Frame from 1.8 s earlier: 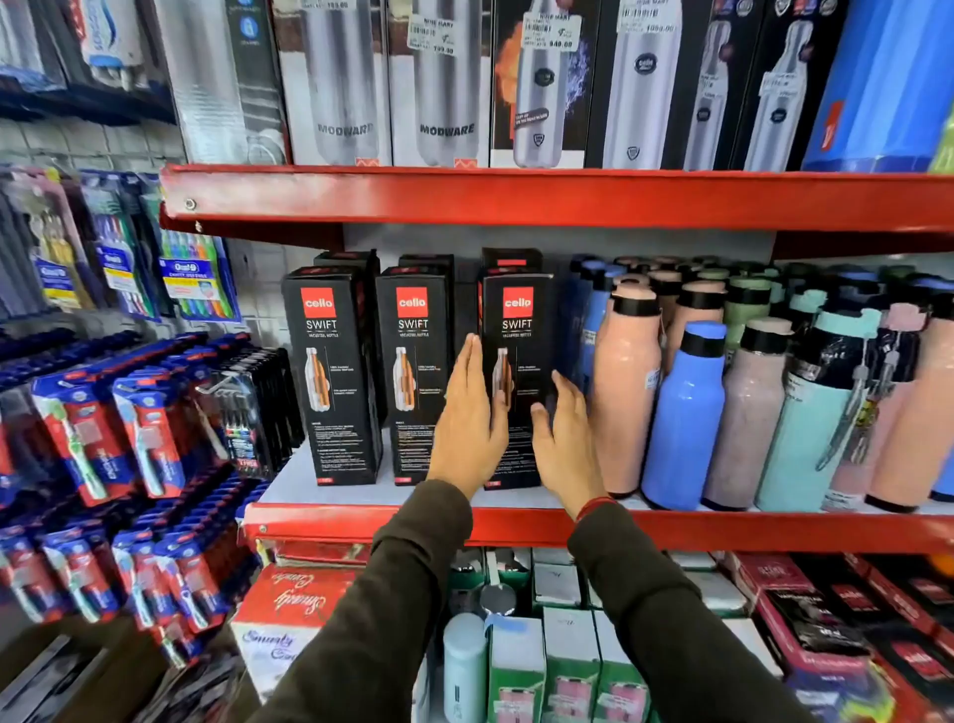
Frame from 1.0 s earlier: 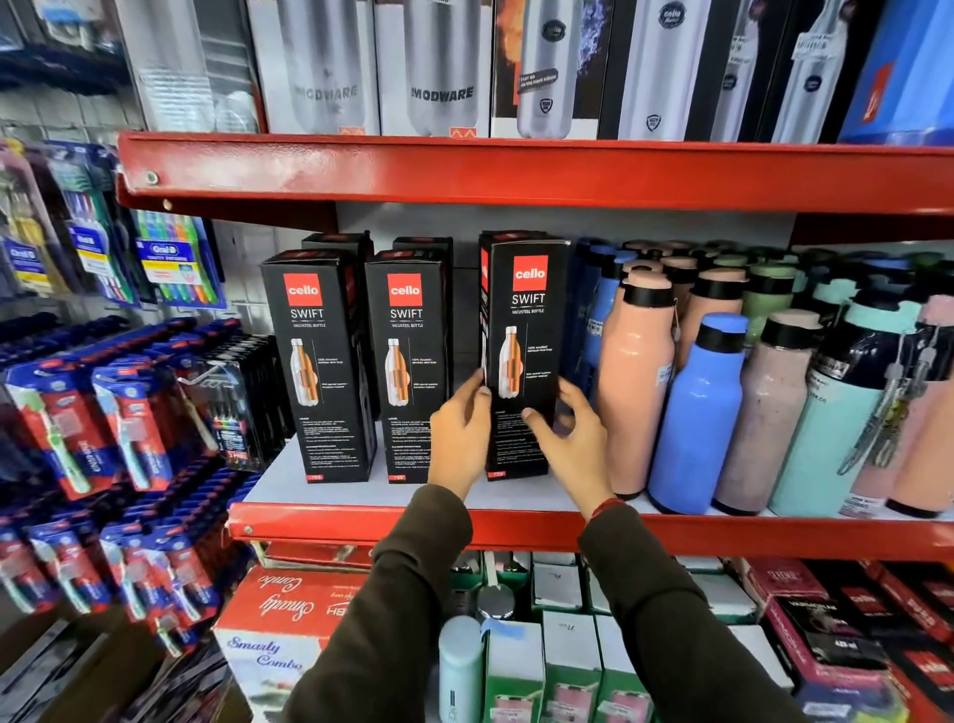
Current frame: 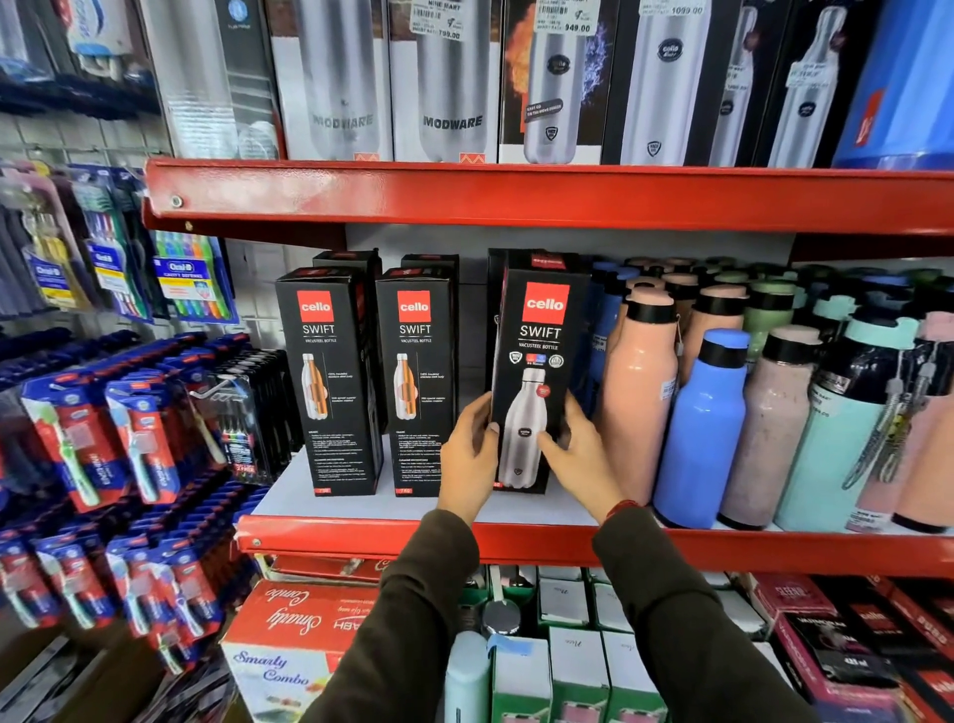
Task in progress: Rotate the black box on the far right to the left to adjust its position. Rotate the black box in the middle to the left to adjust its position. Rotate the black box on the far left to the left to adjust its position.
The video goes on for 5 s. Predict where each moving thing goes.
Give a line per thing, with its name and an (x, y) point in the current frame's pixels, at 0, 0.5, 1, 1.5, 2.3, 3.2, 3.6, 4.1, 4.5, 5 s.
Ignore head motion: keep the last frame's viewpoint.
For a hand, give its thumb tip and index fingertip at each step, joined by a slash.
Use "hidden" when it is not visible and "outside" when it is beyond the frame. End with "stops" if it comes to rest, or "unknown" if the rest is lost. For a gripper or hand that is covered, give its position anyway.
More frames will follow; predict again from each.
left hand: (492, 429)/(490, 397) (485, 437)/(484, 405) (485, 435)/(483, 405) (453, 426)/(458, 400) (387, 432)/(388, 416) (382, 436)/(383, 413) (393, 449)/(387, 423) (393, 447)/(388, 424) (374, 444)/(372, 418) (302, 430)/(303, 410)
right hand: (541, 437)/(555, 384) (542, 442)/(546, 389) (544, 441)/(549, 393) (532, 431)/(539, 404) (428, 453)/(448, 415) (417, 447)/(464, 393) (441, 450)/(454, 399) (445, 447)/(460, 407) (433, 442)/(443, 406) (353, 440)/(370, 408)

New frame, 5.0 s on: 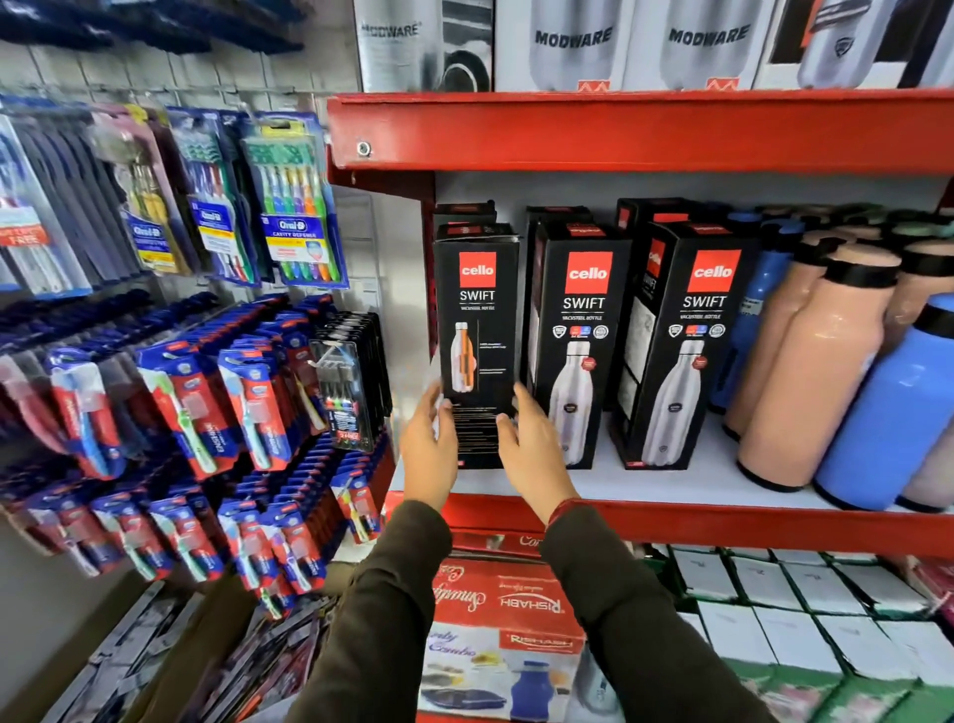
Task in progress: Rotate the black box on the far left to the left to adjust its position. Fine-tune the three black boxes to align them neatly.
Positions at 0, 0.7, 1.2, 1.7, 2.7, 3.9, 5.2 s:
black Cello Swift bottle box: (479, 346) (461, 340) (442, 338) (464, 349) (463, 365) (456, 368) (456, 368)
left hand: (447, 404)/(440, 383) (408, 397)/(425, 381) (425, 405)/(423, 379) (433, 418)/(428, 388) (429, 444)/(427, 425) (544, 413)/(529, 393) (555, 447)/(528, 424)
right hand: (503, 416)/(513, 380) (437, 415)/(481, 372) (468, 402)/(491, 350) (487, 415)/(498, 368) (489, 438)/(494, 414) (596, 410)/(605, 392) (631, 445)/(628, 426)

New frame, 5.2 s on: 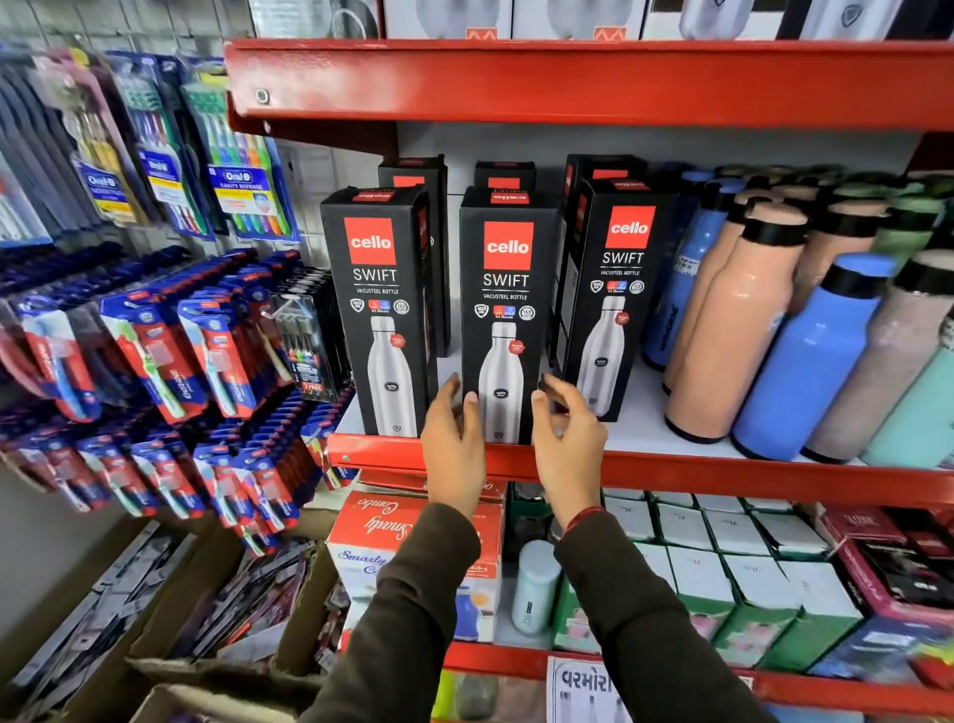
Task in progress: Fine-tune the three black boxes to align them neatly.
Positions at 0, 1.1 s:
left hand: (472, 393)/(454, 372) (578, 361)/(573, 354)
right hand: (542, 393)/(545, 376) (635, 368)/(634, 359)

